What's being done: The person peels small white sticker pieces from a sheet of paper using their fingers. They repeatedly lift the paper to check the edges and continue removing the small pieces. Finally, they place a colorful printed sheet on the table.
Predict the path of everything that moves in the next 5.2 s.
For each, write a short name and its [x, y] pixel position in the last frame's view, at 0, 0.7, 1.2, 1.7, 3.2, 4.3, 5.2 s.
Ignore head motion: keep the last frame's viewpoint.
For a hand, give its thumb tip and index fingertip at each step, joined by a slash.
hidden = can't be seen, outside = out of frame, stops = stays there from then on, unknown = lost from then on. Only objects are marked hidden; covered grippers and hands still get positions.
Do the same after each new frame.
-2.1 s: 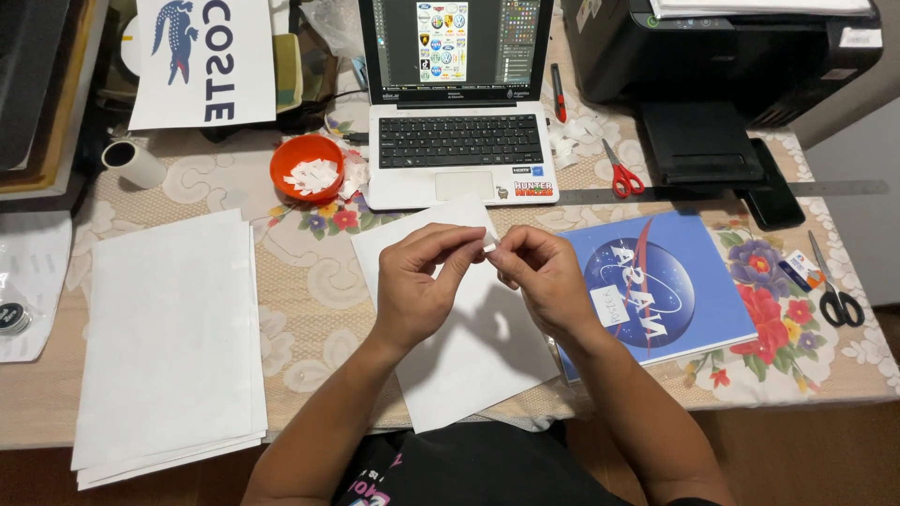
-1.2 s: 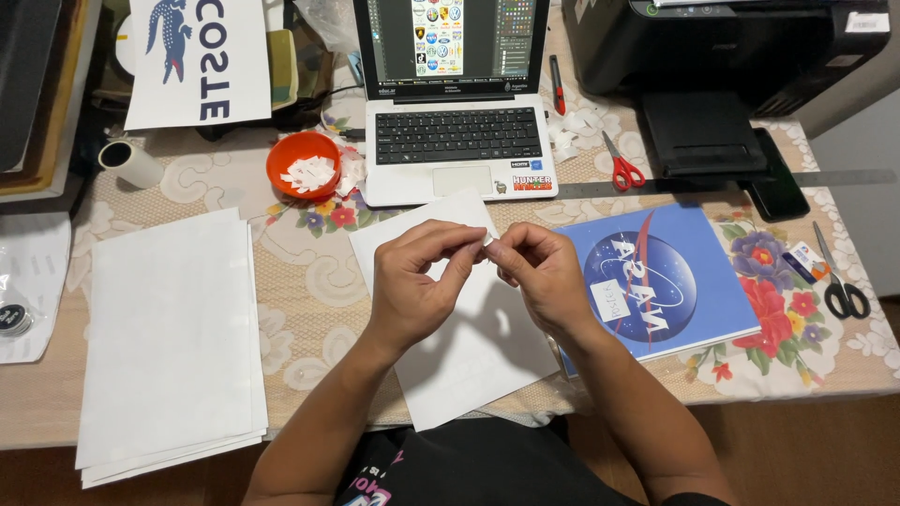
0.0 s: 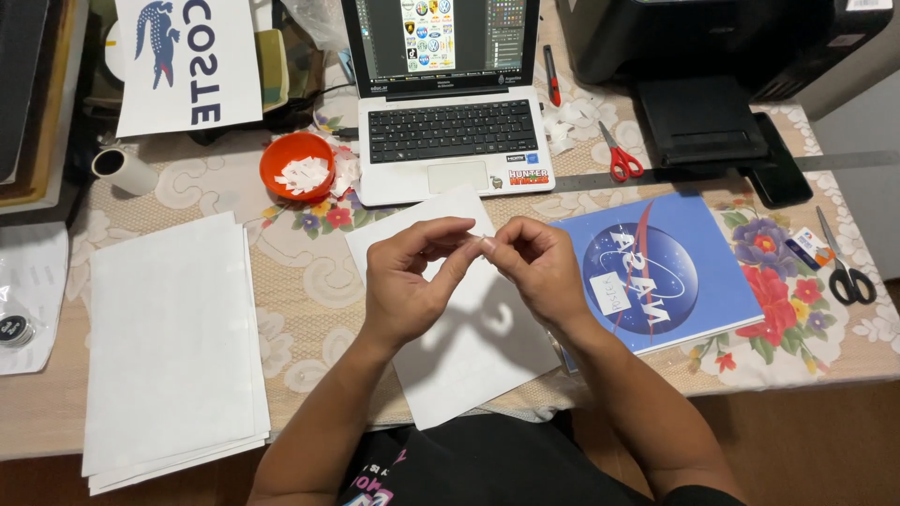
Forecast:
small white sticker strip: [485, 240] [471, 236] [481, 240] [485, 248] [490, 245] [492, 255] [498, 264]
left hand: [473, 247]/[471, 223] [457, 231]/[457, 214] [463, 251]/[465, 226] [490, 263]/[477, 235] [469, 253]/[470, 250] [482, 258]/[488, 264] [491, 269]/[495, 285]
right hand: [483, 240]/[495, 254] [461, 272]/[491, 214] [481, 247]/[506, 224] [497, 251]/[514, 229] [509, 251]/[528, 197] [508, 247]/[502, 270] [511, 247]/[500, 272]

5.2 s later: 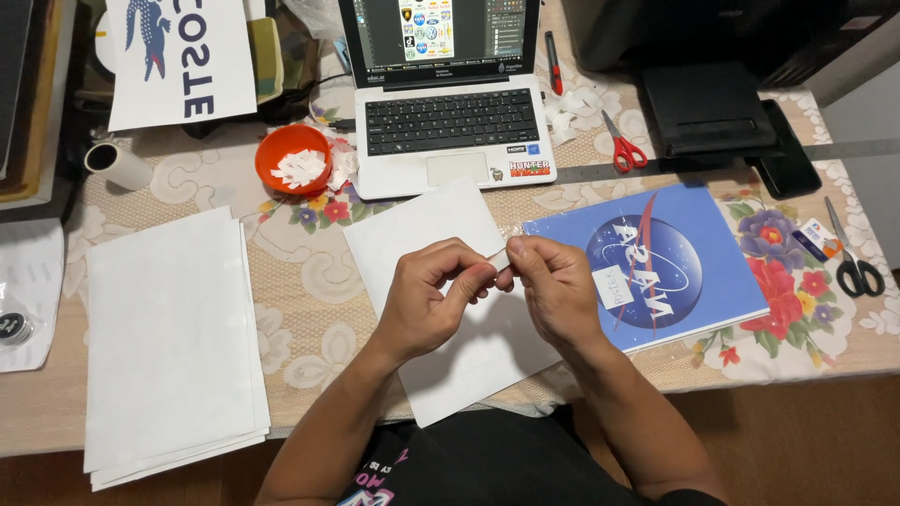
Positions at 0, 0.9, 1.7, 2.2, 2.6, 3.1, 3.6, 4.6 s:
small white sticker strip: [498, 260] [501, 260] [504, 273] [504, 285] [498, 272] [510, 275] [525, 266] [516, 266]
left hand: [491, 266]/[495, 282] [491, 272]/[497, 286] [500, 281]/[505, 280] [495, 283]/[507, 283] [496, 278]/[496, 285] [501, 283]/[508, 294] [499, 286]/[504, 299] [496, 285]/[496, 302]
right hand: [511, 242]/[500, 268] [509, 256]/[502, 276] [517, 251]/[507, 279] [545, 227]/[514, 283] [509, 265]/[501, 267] [531, 251]/[509, 277] [511, 271]/[510, 287] [506, 274]/[506, 292]

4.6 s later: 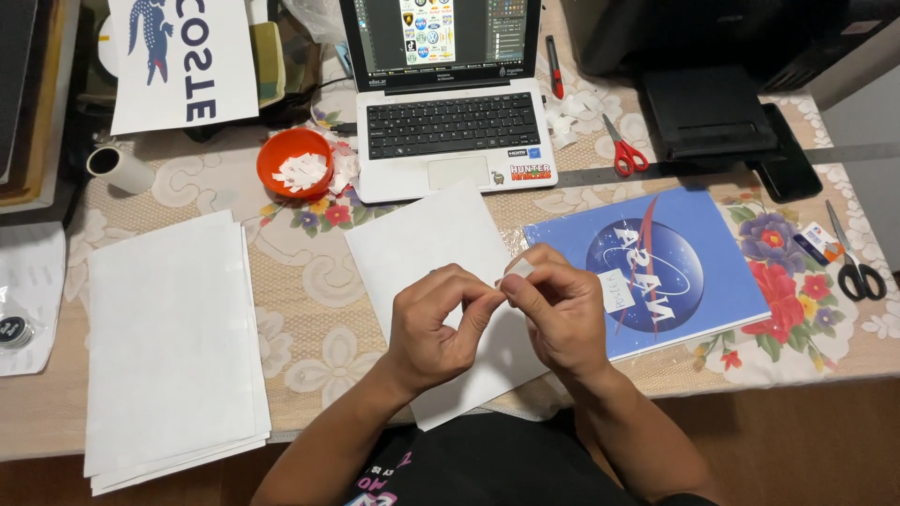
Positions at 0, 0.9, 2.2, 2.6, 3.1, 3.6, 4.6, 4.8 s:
white paper sheets held together: [453, 306] [453, 306] [453, 306] [447, 303] [436, 286] [435, 215] [376, 199] [367, 197]
small white sticker strip: [519, 270] [548, 264] hidden hidden hidden hidden hidden hidden
left hand: [499, 289]/[499, 306] [476, 298]/[480, 313] [265, 170]/[270, 173] [355, 238]/[337, 234] [363, 239]/[343, 216] [413, 252]/[435, 255] [446, 268]/[448, 256] [446, 267]/[446, 252]
right hand: [509, 277]/[509, 295] [566, 245]/[557, 259] [491, 243]/[497, 222] [499, 232]/[518, 199] [504, 224]/[500, 198] [482, 187]/[498, 134] [459, 282]/[473, 274] [458, 275]/[479, 269]

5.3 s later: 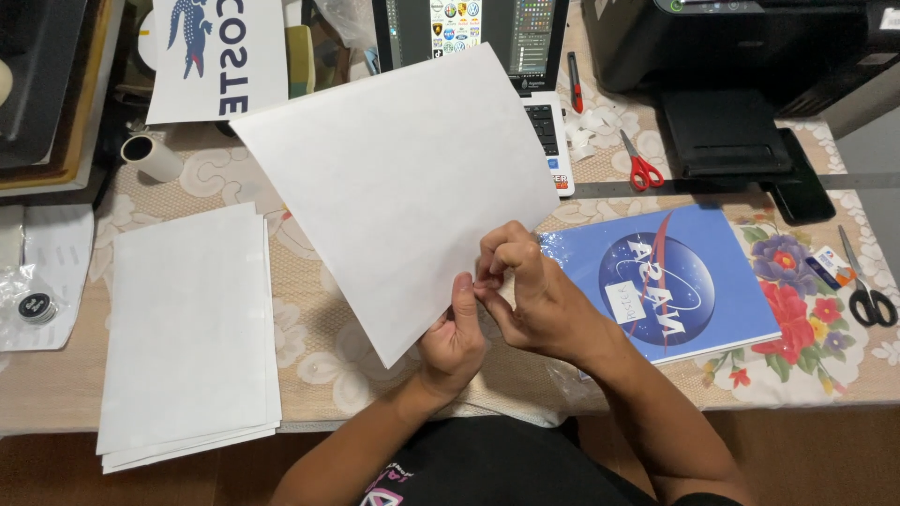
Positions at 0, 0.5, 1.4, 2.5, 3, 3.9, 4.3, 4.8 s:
left hand: [469, 277]/[463, 256] [472, 277]/[459, 251] [458, 278]/[460, 260] [463, 273]/[439, 258] [461, 274]/[429, 260] [460, 277]/[440, 266] stops
right hand: [475, 289]/[497, 276] [477, 278]/[505, 283] [479, 279]/[503, 277] [479, 280]/[497, 293] [477, 278]/[497, 281] [472, 281]/[501, 293] [474, 288]/[498, 291] [479, 289]/[508, 300]

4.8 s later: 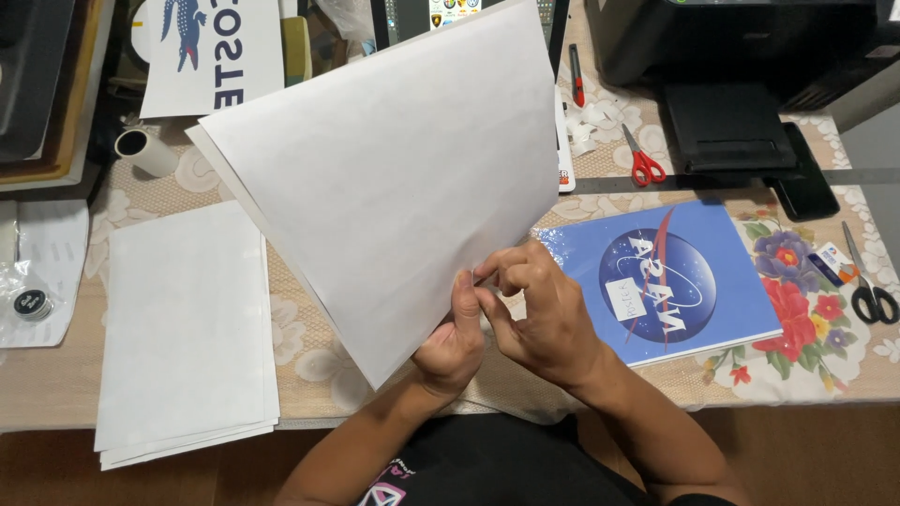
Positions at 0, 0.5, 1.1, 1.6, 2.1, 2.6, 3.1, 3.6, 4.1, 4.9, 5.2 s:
white paper sheets held together: [390, 183] [396, 186] [406, 188] [452, 189] [462, 191] [485, 192] [548, 204] [552, 228] [416, 240] [468, 299] [468, 299]
small white sticker strip: hidden [476, 276] [480, 280] [478, 282] [485, 289] [494, 287] [526, 270] [560, 252] [596, 233] [546, 242] [526, 247]
left hand: [468, 283]/[441, 268] [464, 279]/[436, 263] [470, 274]/[443, 261] [468, 274]/[466, 274] [464, 277]/[468, 282] [478, 267]/[454, 249] [484, 279]/[468, 267] [490, 302]/[484, 287] [351, 291]/[339, 263] [439, 421]/[439, 414] [369, 281]/[361, 263]
right hand: [477, 285]/[507, 297] [482, 282]/[506, 285] [483, 272]/[497, 287] [487, 282]/[501, 308] [498, 297]/[503, 327] [494, 297]/[496, 284] [531, 279]/[528, 292] [579, 262]/[586, 258] [589, 249]/[613, 230] [546, 258]/[567, 227] [520, 255]/[539, 250]

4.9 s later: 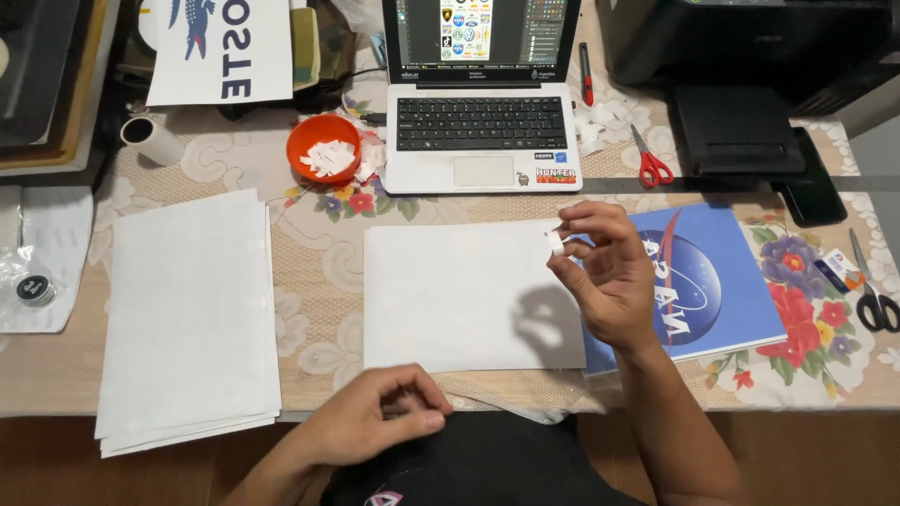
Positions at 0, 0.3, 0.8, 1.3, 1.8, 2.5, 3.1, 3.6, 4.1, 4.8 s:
small white sticker strip: [555, 243] [535, 248] [497, 231] [490, 231] [505, 242] [497, 242] [512, 243] [519, 244] [519, 250] [517, 253]
thin curled white strip: hidden hidden hidden [446, 193] [497, 232] [491, 239] [500, 230] stops
left hand: [442, 420]/[443, 412] [374, 278]/[367, 259] [370, 168]/[374, 166] [438, 190]/[438, 186] [497, 234]/[499, 226] [482, 236]/[486, 225] [488, 247]/[492, 233] [495, 253]/[501, 239] [495, 257]/[500, 240] [496, 265]/[499, 249]
right hand: [556, 259]/[577, 228] [530, 255]/[548, 251] [510, 235]/[509, 217] [499, 240]/[510, 207] [496, 253]/[506, 215] [495, 250]/[493, 243] [505, 248]/[532, 219] [506, 248]/[536, 221] [507, 252]/[549, 217] [503, 253]/[556, 217]

